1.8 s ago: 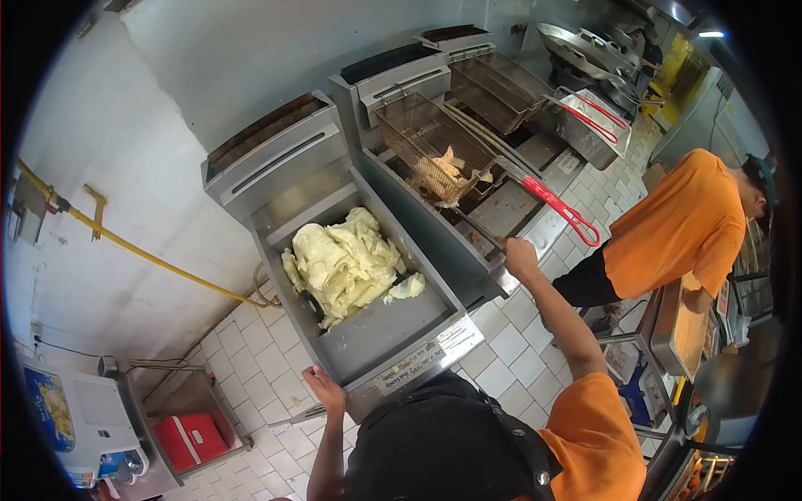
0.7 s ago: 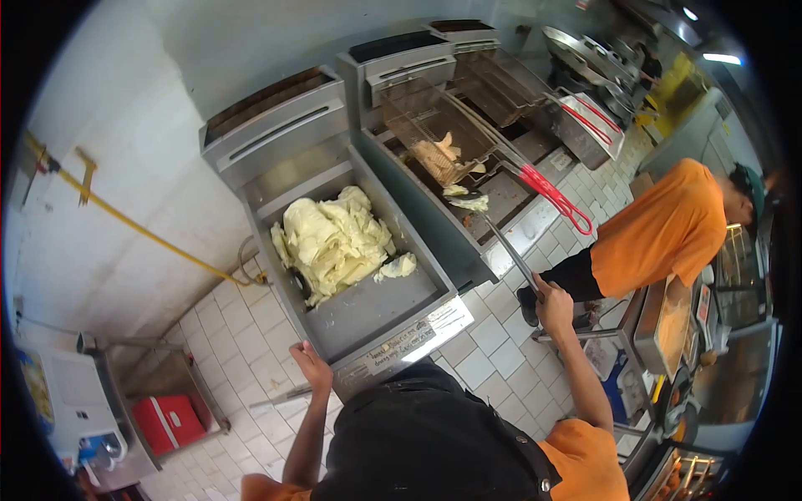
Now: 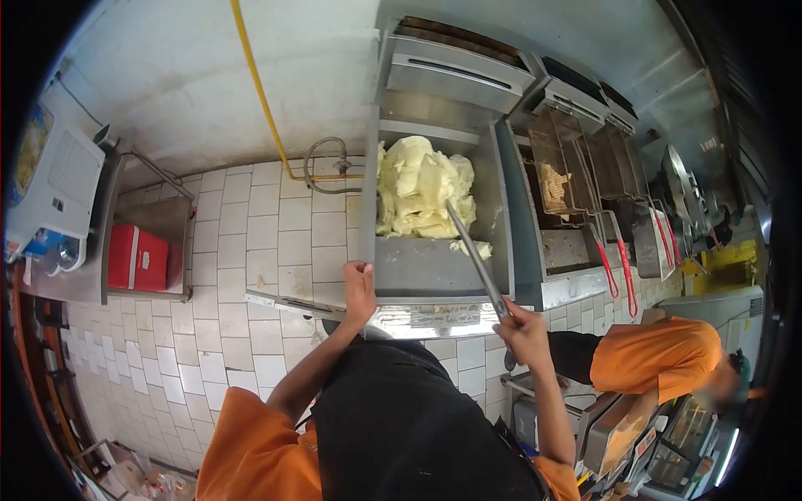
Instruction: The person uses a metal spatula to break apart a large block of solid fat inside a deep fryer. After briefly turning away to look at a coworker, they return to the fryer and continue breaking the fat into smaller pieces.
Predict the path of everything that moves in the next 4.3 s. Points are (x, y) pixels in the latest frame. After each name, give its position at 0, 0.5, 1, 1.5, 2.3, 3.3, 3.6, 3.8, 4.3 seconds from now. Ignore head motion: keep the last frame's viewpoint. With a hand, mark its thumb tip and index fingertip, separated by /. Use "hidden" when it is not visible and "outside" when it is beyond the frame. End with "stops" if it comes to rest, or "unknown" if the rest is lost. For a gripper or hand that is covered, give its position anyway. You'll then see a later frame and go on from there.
long metal spatula with wooden handle: (474, 254) (427, 242) (392, 228) (392, 221) (445, 239) (424, 223) (422, 220) (399, 215) (463, 229)
left hand: (368, 267)/(364, 266) (356, 298)/(354, 280) (386, 257)/(366, 241) (373, 257)/(355, 241) (306, 325)/(297, 322) (291, 335)/(287, 340) (299, 330)/(297, 336) (310, 338)/(309, 346) (323, 316)/(328, 323)
right hand: (498, 328)/(501, 300) (455, 280)/(464, 281) (386, 234)/(390, 235) (404, 274)/(412, 259) (469, 294)/(474, 267) (442, 263)/(443, 247) (414, 215)/(413, 222) (395, 237)/(394, 242) (495, 272)/(493, 248)

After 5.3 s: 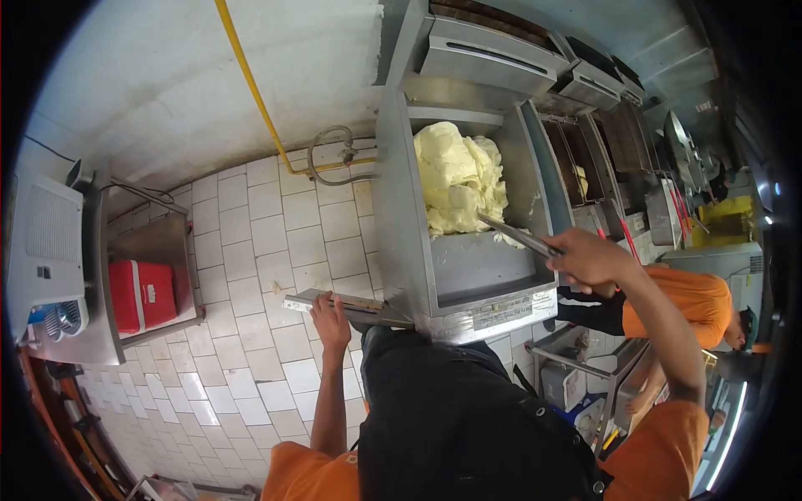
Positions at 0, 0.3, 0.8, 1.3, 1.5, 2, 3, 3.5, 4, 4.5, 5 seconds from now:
long metal spatula with wooden handle: (516, 235) (472, 213) (468, 223) (496, 217) (573, 211) (615, 181) (568, 137) (519, 168) (521, 129) (616, 123) (516, 91)
pale yellow block of solid fat: (459, 179) (451, 175) (449, 179) (481, 185) (513, 181) (539, 164) (516, 156) (496, 166) (496, 181) (582, 193) (510, 176)
steel fryer cabinet door: (347, 308) (346, 305) (345, 313) (349, 320) (352, 323) (360, 330) (357, 333) (358, 318) (352, 311) (353, 287) (353, 287)
left hand: (337, 299)/(332, 293) (330, 292)/(324, 286) (324, 300)/(326, 295) (325, 311)/(326, 309) (318, 318)/(324, 317) (340, 330)/(327, 329) (333, 341)/(315, 361) (329, 326)/(312, 339) (339, 319)/(324, 321) (357, 336)/(349, 338) (359, 325)/(358, 329)
right hand: (552, 266)/(547, 256) (492, 230)/(500, 230) (507, 249)/(500, 238) (510, 206)/(515, 230) (630, 192)/(625, 209) (670, 195)/(662, 211) (590, 125)/(592, 138) (519, 177)/(526, 184) (509, 115)/(515, 125) (621, 75)/(627, 95) (503, 73)/(509, 85)

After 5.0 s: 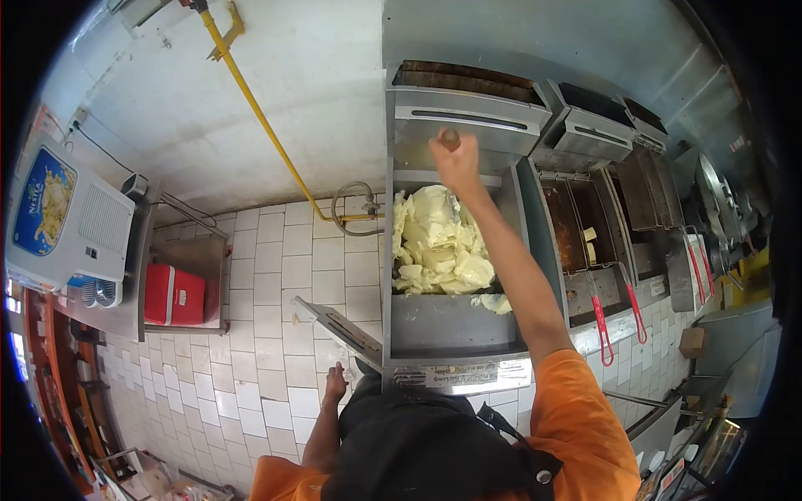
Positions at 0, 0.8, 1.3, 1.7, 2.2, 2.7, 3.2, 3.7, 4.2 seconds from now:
long metal spatula with wooden handle: (449, 157) (457, 210) (470, 175) (475, 168) (479, 157) (449, 201) (477, 173) (499, 199) (470, 229)
pale yellow block of solid fat: (440, 243) (441, 241) (417, 227) (421, 226) (428, 221) (437, 228) (445, 205) (459, 206) (448, 232)
left hand: (337, 362)/(341, 366) (333, 371)/(341, 377) (328, 369)/(338, 375) (336, 358)/(347, 364) (333, 364)/(343, 374) (339, 356)/(348, 366) (328, 370)/(336, 381) (340, 359)/(347, 368) (327, 360)/(336, 369)
right hand: (433, 141)/(443, 151) (449, 202)/(459, 209) (489, 133)/(496, 150) (488, 132)/(496, 146) (499, 113)/(505, 126) (445, 190)/(448, 195) (486, 161)/(493, 171) (511, 183)/(517, 192) (467, 225)/(471, 231)

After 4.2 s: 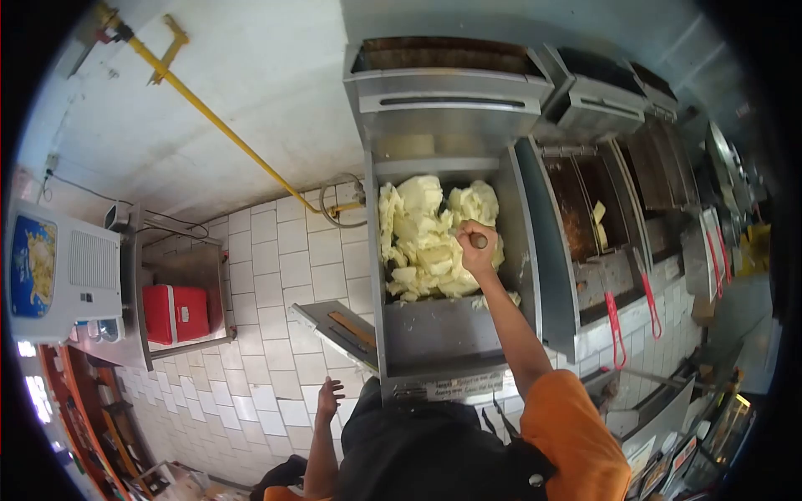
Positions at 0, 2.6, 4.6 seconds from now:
left hand: (327, 375)/(339, 379) (328, 415)/(344, 417) outside
right hand: (459, 229)/(465, 236) (267, 296)/(270, 285) (459, 255)/(456, 250)

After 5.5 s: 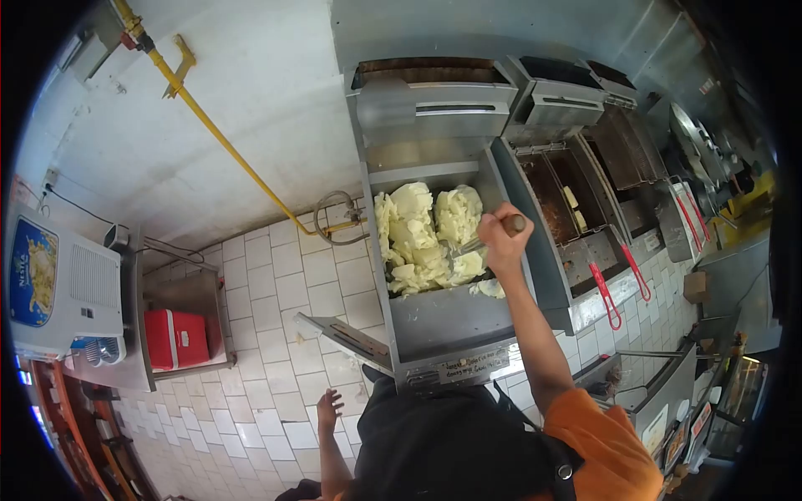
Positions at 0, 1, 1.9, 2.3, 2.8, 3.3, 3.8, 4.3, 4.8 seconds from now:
long metal spatula with wooden handle: (474, 244) (535, 245) (469, 281) (531, 236) (497, 195) (517, 184) (445, 174) (460, 207) (475, 197)
pale yellow block of solid fat: (429, 238) (459, 238) (451, 234) (463, 232) (447, 226) (462, 222) (435, 237) (433, 241) (444, 238)
left hand: (329, 390)/(337, 391) (352, 398)/(355, 397) (346, 376)/(346, 372) (364, 407)/(365, 401) (354, 394)/(356, 391) (365, 420)/(364, 415) (358, 397)/(362, 396) (356, 407)/(358, 400) (359, 400)/(363, 397)
right hand: (489, 222)/(496, 235) (553, 222)/(563, 241) (459, 279)/(466, 283) (548, 237)/(558, 246) (499, 189)/(505, 202) (532, 181)/(543, 194) (429, 168)/(442, 172) (462, 193)/(475, 207) (487, 174)/(497, 189)

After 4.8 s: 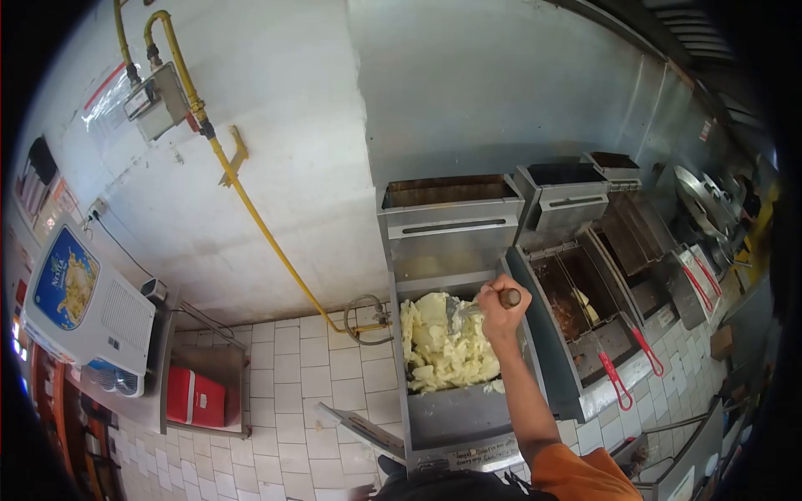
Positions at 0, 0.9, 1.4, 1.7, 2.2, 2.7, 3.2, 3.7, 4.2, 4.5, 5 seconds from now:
long metal spatula with wooden handle: (476, 308) (395, 317) (478, 313) (472, 341) (462, 305) (459, 322) (461, 326) (459, 295) (467, 324) (462, 328) (494, 295)
pale yellow block of solid fat: (449, 342) (432, 332) (451, 347) (448, 359) (442, 352) (439, 348) (423, 348) (437, 334) (443, 343) stops
left hand: (370, 483)/(374, 482) (355, 499)/(362, 496) (359, 489)/(362, 485) outside/(371, 499) (373, 500)/(374, 495) outside/(371, 496) outside/(376, 499) (367, 484)/(371, 481) (370, 487)/(374, 484) (366, 481)/(369, 478) (374, 487)/(378, 483)
right hand: (486, 288)/(495, 300) (377, 318)/(384, 319) (519, 288)/(523, 302) (497, 331)/(507, 344) (462, 282)/(473, 291) (457, 320)/(470, 325) (475, 314)/(485, 323) (464, 274)/(471, 281) (460, 322)/(473, 327) (462, 327)/(473, 334) (514, 268)/(522, 281)

